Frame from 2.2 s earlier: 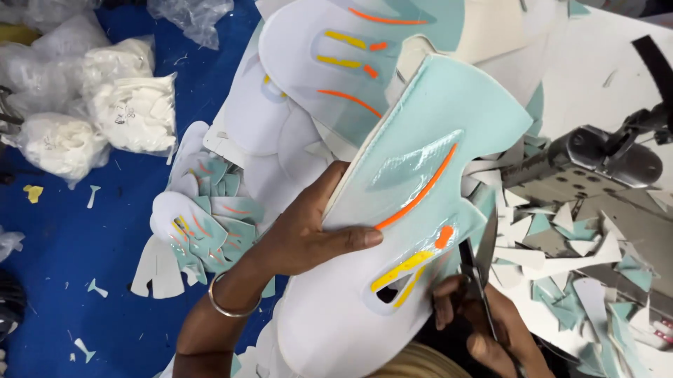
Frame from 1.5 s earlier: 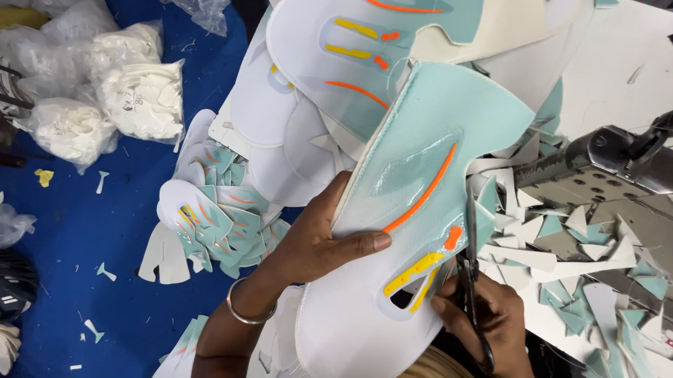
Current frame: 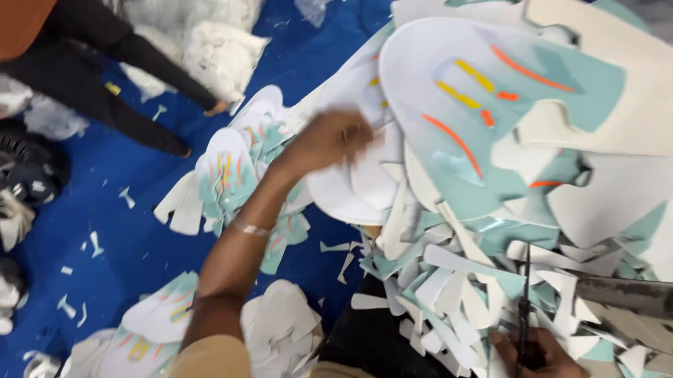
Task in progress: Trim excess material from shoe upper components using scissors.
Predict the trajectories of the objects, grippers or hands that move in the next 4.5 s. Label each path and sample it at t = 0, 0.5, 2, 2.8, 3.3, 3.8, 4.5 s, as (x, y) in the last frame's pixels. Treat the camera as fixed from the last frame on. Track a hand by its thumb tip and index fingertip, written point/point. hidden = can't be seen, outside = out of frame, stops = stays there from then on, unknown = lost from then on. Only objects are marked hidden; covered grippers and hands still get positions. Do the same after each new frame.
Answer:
black-handled scissors: (525, 310) (518, 306) outside (492, 349) (489, 313) (477, 335) (495, 348)
mint and white shoe upper: (478, 105) (488, 125) (460, 207) (441, 239) (445, 248) (468, 255) (483, 261)
left hand: (375, 147)/(363, 143) (450, 125)/(420, 75) (419, 242)/(427, 221) (437, 274)/(438, 260) (440, 288)/(444, 274) (441, 260)/(443, 242) (456, 283)/(450, 268)
right hand: (500, 335)/(520, 344) (488, 330)/(508, 343) outside unknown

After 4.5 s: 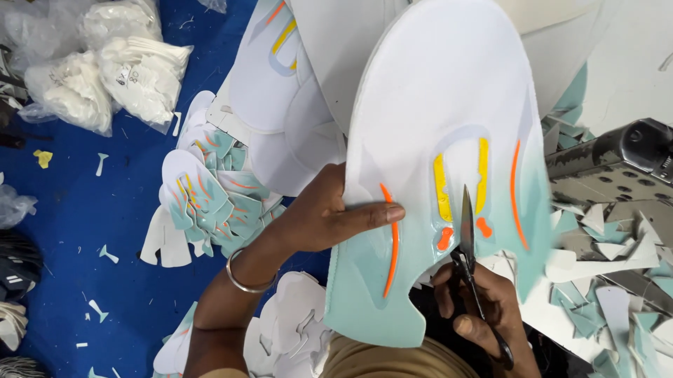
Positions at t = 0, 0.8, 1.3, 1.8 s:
black-handled scissors: (467, 262) (473, 268) (480, 260) (488, 243)
mint and white shoe upper: (447, 178) (489, 187) (477, 181) (483, 199)
left hand: (396, 216)/(391, 202) (404, 218)/(398, 147) (404, 229)/(399, 177) (409, 244)/(401, 195)
right hand: (458, 319)/(437, 283) (478, 342)/(453, 268) (459, 319)/(449, 264) (449, 296)/(446, 264)

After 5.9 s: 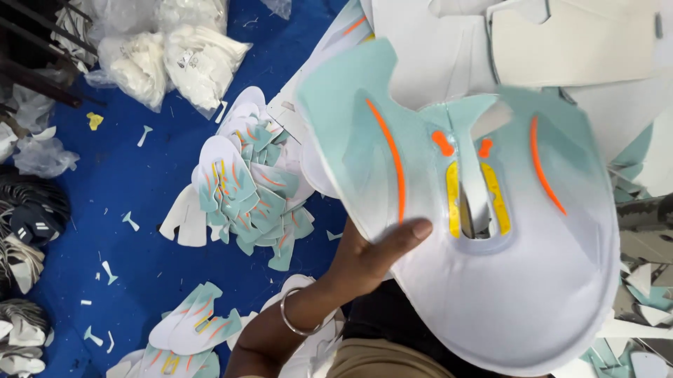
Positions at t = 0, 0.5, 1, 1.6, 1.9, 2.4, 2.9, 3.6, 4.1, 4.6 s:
black-handled scissors: hidden hidden (476, 222) (456, 196) (496, 334) (545, 335) (507, 310) (501, 296) (572, 282) hidden
mint and white shoe upper: (473, 226) (480, 231) (479, 235) (446, 234) (436, 216) (443, 219) (434, 243) (443, 252) (224, 207) (221, 174)
left hand: (420, 230)/(421, 214) (437, 244)/(435, 230) (442, 254)/(438, 247) (393, 213)/(391, 195) (391, 214)/(393, 193) (400, 218)/(403, 211) (406, 238)/(413, 199) (427, 263)/(434, 232) (151, 189)/(135, 165) (381, 282)/(365, 280)

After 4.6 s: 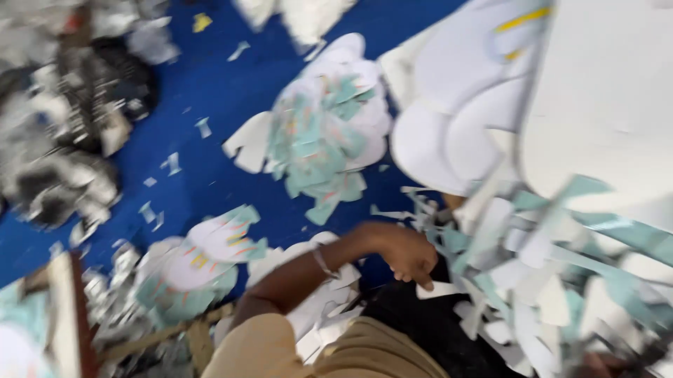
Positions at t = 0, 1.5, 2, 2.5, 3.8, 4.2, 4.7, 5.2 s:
black-handled scissors: hidden (539, 372) (537, 343) (536, 316) (554, 361) (558, 356) (547, 350) outside
mint and white shoe upper: (610, 94) (580, 228) (542, 236) (548, 238) (578, 277) (620, 280) (604, 270) (627, 305)
left hand: (433, 292)/(414, 281) (514, 274)/(524, 250) (512, 309)/(516, 295) (513, 299)/(520, 283) (520, 281)/(520, 269) (533, 276)/(533, 262) (539, 273)/(540, 254) (555, 302)/(564, 274)
right hand: (582, 345)/(587, 345) outside/(501, 373) unknown

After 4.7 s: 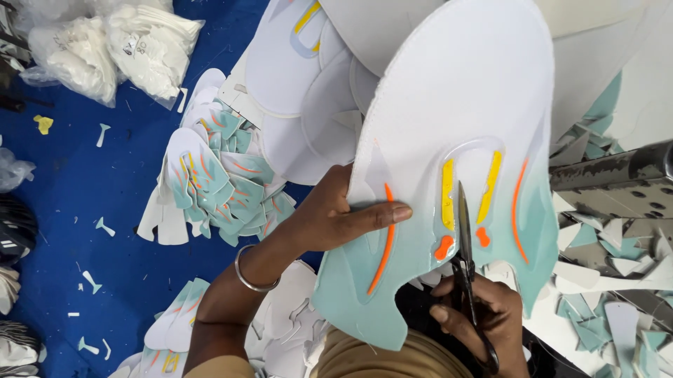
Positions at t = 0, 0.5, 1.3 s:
black-handled scissors: (465, 262) (481, 282) (479, 268)
mint and white shoe upper: (457, 178) (484, 199) (479, 198)
left hand: (403, 215)/(402, 195) (419, 235)/(424, 203) (422, 239)/(422, 217)
right hand: (435, 306)/(439, 294) (477, 354)/(459, 286) (442, 303)/(445, 281)

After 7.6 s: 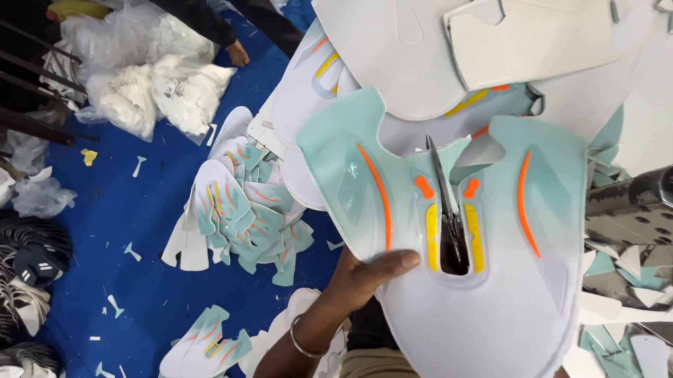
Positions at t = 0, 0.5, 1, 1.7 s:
black-handled scissors: hidden (461, 196) (588, 346) (507, 306)
mint and white shoe upper: (457, 247) (458, 276) (409, 241) (445, 260)
left hand: (410, 260)/(413, 246) (394, 275)/(398, 245) (381, 241)/(385, 177) (426, 282)/(435, 219)

